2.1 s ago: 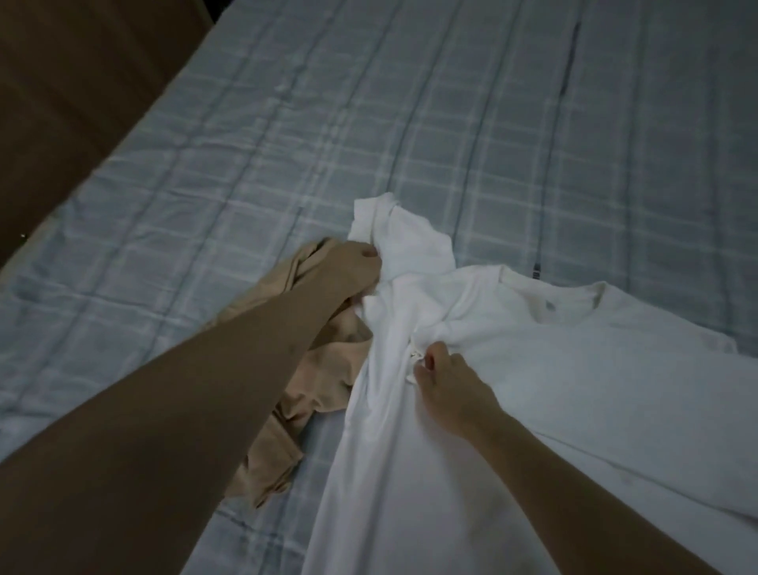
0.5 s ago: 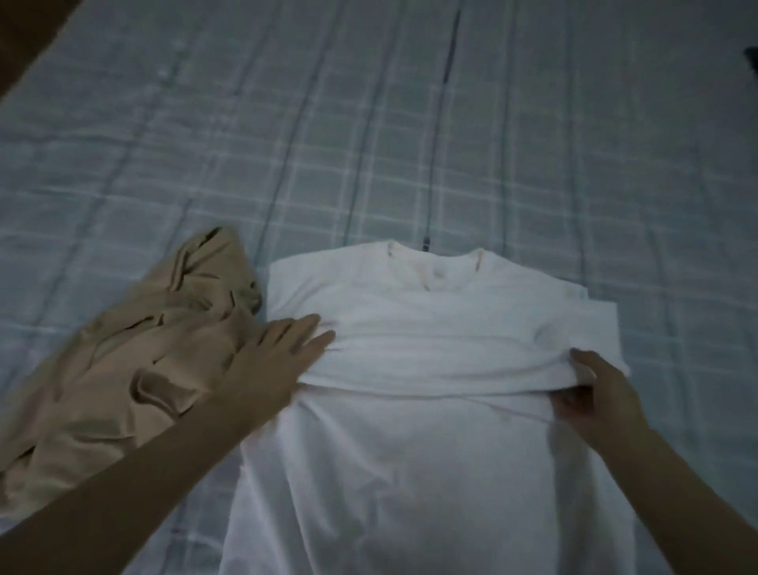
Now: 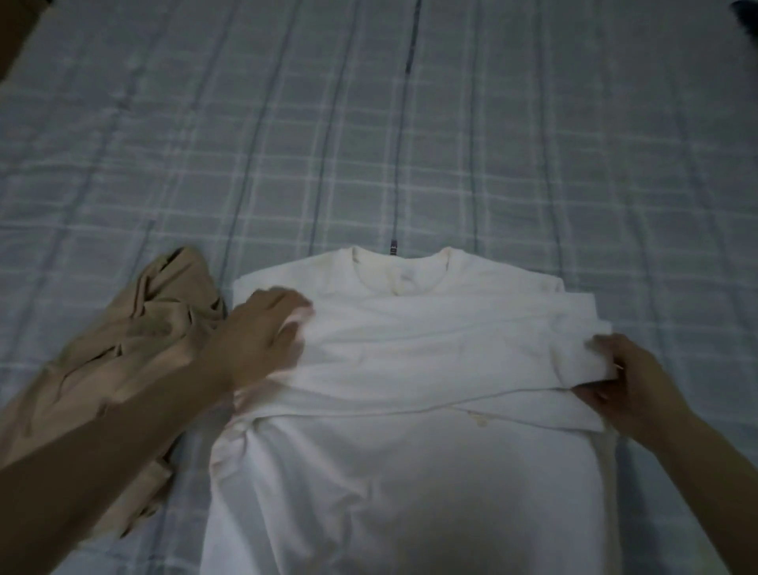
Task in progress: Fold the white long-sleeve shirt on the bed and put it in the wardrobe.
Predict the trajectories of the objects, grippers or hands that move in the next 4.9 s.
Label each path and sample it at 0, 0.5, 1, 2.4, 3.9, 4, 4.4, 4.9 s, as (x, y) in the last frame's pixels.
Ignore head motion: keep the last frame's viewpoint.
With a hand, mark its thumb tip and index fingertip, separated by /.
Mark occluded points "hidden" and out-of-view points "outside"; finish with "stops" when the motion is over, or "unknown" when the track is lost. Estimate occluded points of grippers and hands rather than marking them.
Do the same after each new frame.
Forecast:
white long-sleeve shirt: (415, 427) (416, 424) (419, 431) (419, 430) (427, 469) (442, 458) (479, 464) (458, 487)
left hand: (302, 324)/(312, 313) (280, 288)/(275, 272) (287, 412)/(310, 392) (274, 310)/(282, 275) unknown
right hand: (583, 342)/(585, 342) (582, 361)/(604, 340) (613, 322)/(631, 290) (535, 312)/(526, 277) (586, 342)/(577, 318) (626, 315)/(622, 302) (690, 389)/(716, 361) (634, 526)/(616, 487)

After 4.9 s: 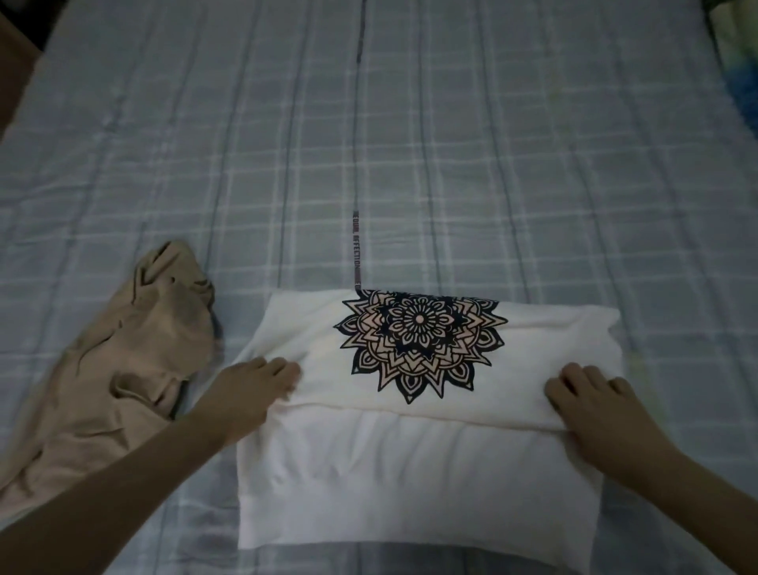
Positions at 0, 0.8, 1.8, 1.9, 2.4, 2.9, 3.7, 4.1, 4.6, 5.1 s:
white long-sleeve shirt: (424, 415) (426, 403) (435, 448) (438, 445) (442, 448) (405, 460) (308, 427) (323, 428) (310, 471) hidden
left hand: (250, 408)/(285, 386) (289, 283)/(306, 275) (337, 411)/(344, 369) (335, 402)/(338, 359) (398, 428)/(398, 379) (414, 427)/(406, 384) (244, 396)/(229, 366) (295, 392)/(314, 343) (262, 481)/(267, 420) unknown
right hand: (588, 433)/(567, 399) (586, 304)/(578, 290) (553, 435)/(550, 390) (564, 426)/(554, 389) (555, 440)/(564, 405) (433, 444)/(406, 387) (338, 408)/(343, 357) (353, 422)/(371, 376) (371, 460)/(364, 408) unknown

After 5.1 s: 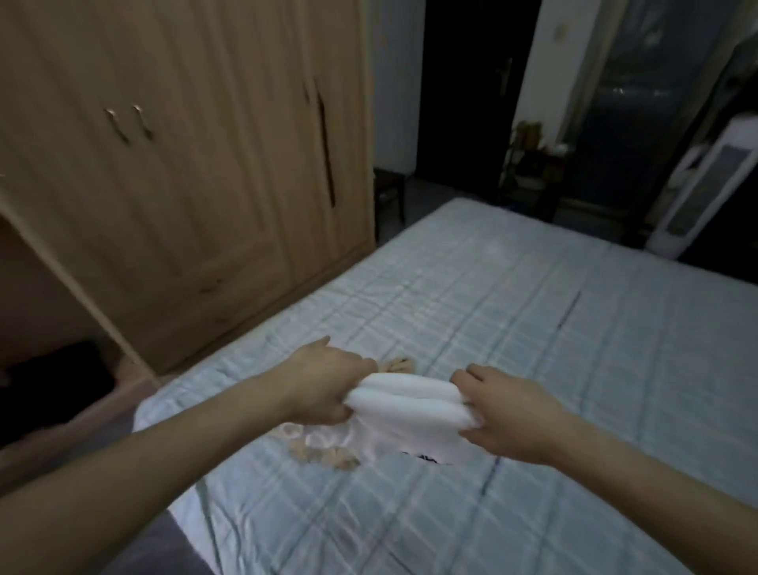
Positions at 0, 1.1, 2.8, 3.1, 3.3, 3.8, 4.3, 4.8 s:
white long-sleeve shirt: (403, 417) outside outside outside outside outside outside outside
left hand: (351, 407)/(373, 381) outside unknown
right hand: (456, 424)/(453, 388) outside outside outside outside outside outside outside

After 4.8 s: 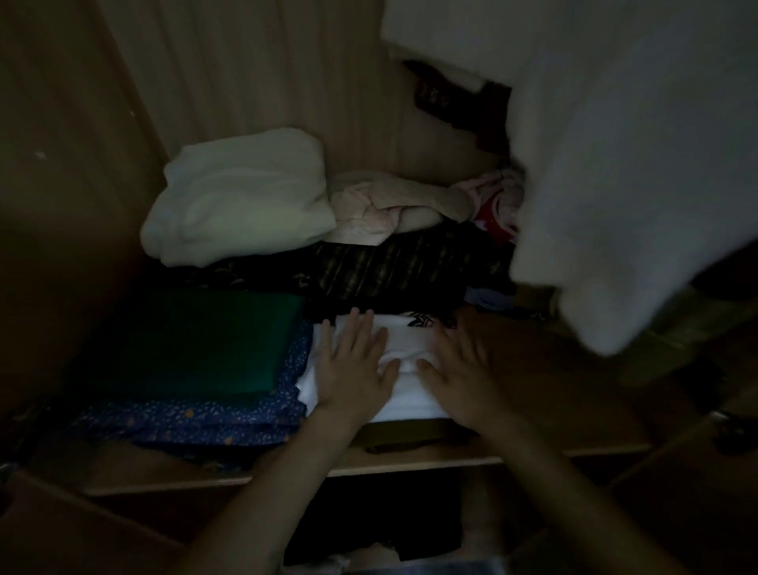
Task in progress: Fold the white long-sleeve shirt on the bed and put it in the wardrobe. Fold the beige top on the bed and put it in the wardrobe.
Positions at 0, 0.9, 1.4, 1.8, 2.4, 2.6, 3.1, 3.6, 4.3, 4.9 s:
white long-sleeve shirt: (397, 370) (387, 460) hidden hidden hidden hidden hidden hidden hidden hidden
left hand: (399, 360)/(388, 326) outside unknown
right hand: (419, 359)/(436, 319) outside unknown

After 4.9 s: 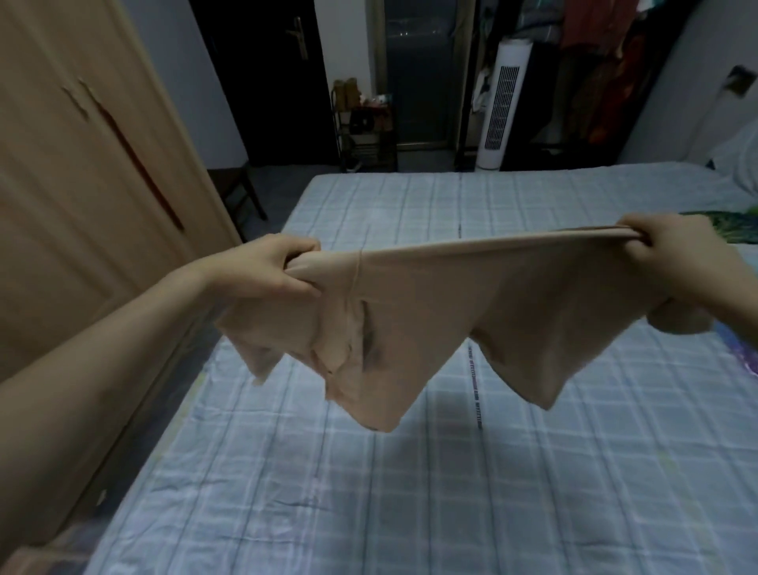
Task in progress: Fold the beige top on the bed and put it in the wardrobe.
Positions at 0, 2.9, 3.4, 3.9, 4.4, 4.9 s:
beige long-sleeve top: (444, 308) hidden hidden (425, 311) (417, 426) (409, 429)

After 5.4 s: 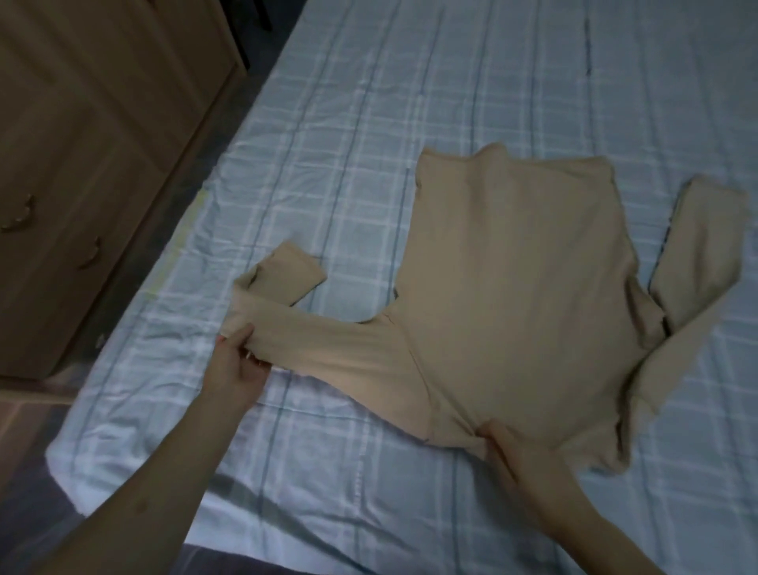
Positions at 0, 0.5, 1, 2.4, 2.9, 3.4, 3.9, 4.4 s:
beige long-sleeve top: (519, 302) (526, 311) (531, 307) (520, 305) (540, 295) (552, 300) (553, 299) (643, 293)
left hand: (256, 328)/(261, 315) (297, 299)/(276, 272) (496, 452)/(533, 407) (638, 412)/(634, 367) (631, 412)/(636, 363) (630, 412)/(632, 361) (640, 409)/(643, 363) (694, 310)/(696, 324)
right hand: (486, 445)/(479, 441) (658, 453)/(667, 441) (630, 390)/(622, 377) (726, 345)/(738, 329) (738, 262)/(736, 258) (699, 229)/(685, 254) outside outside

